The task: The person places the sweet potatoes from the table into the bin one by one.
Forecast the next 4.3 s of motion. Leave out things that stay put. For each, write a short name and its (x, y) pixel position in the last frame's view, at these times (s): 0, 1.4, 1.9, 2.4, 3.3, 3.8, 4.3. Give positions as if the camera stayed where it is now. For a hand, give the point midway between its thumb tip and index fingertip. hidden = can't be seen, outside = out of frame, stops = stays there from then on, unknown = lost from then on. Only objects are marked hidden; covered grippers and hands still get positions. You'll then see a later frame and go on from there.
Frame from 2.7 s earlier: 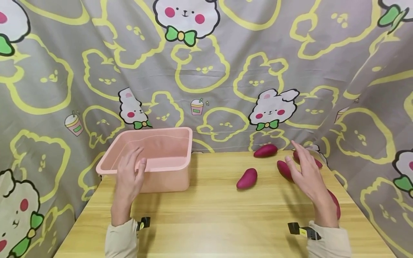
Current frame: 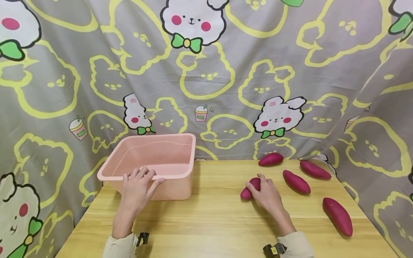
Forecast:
purple sweet potato: (252, 188) (258, 187) (259, 186) (261, 183) (264, 175) (266, 171) (265, 167)
right hand: (255, 180) (259, 186) (259, 184) (262, 179) (266, 171) (267, 167) (267, 164)

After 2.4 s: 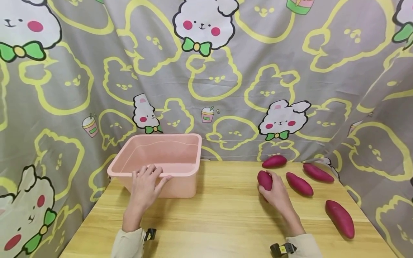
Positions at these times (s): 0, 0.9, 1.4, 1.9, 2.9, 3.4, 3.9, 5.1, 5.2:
purple sweet potato: (265, 183) (269, 175) (271, 171) (271, 167) (268, 159) (263, 156) (257, 153) (239, 149) (238, 149)
right hand: (266, 180) (270, 172) (272, 168) (271, 165) (269, 157) (263, 153) (258, 151) (240, 147) (239, 148)

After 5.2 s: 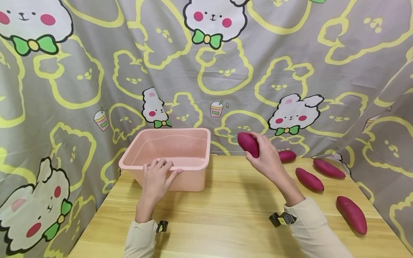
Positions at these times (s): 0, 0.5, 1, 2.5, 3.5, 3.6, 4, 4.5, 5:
purple sweet potato: (249, 145) (243, 145) (236, 146) (217, 147) (205, 150) (203, 150) (199, 152) (194, 154) (193, 157)
right hand: (249, 143) (242, 144) (235, 144) (217, 146) (206, 149) (205, 149) (202, 150) (196, 153) (193, 155)

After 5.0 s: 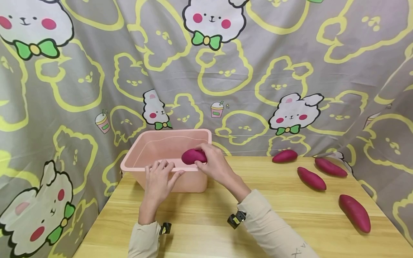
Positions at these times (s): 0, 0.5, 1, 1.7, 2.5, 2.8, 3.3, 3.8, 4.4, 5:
purple sweet potato: (195, 157) (185, 166) (185, 166) hidden hidden hidden hidden hidden hidden hidden
right hand: (194, 156) (195, 158) (200, 158) (219, 167) (244, 172) (255, 169) (265, 167) (273, 167) (287, 166) (304, 166)

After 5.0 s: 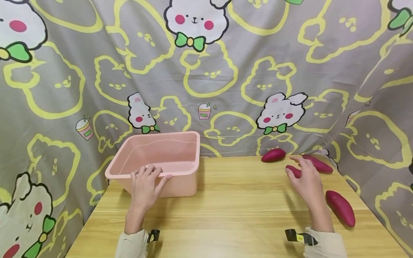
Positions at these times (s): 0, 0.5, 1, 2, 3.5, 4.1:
right hand: (291, 165) (304, 167) (320, 171) (342, 185) (342, 205) (343, 201)

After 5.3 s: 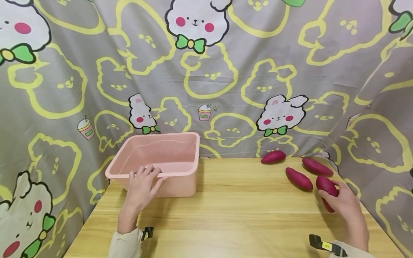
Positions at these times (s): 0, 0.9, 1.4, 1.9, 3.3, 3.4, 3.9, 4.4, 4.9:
purple sweet potato: (328, 192) (322, 182) (317, 177) (311, 173) (294, 170) (292, 170) (285, 169) (279, 169) (273, 169)
right hand: (330, 186) (325, 177) (319, 174) (313, 172) (295, 168) (294, 168) (286, 168) (281, 167) (274, 168)

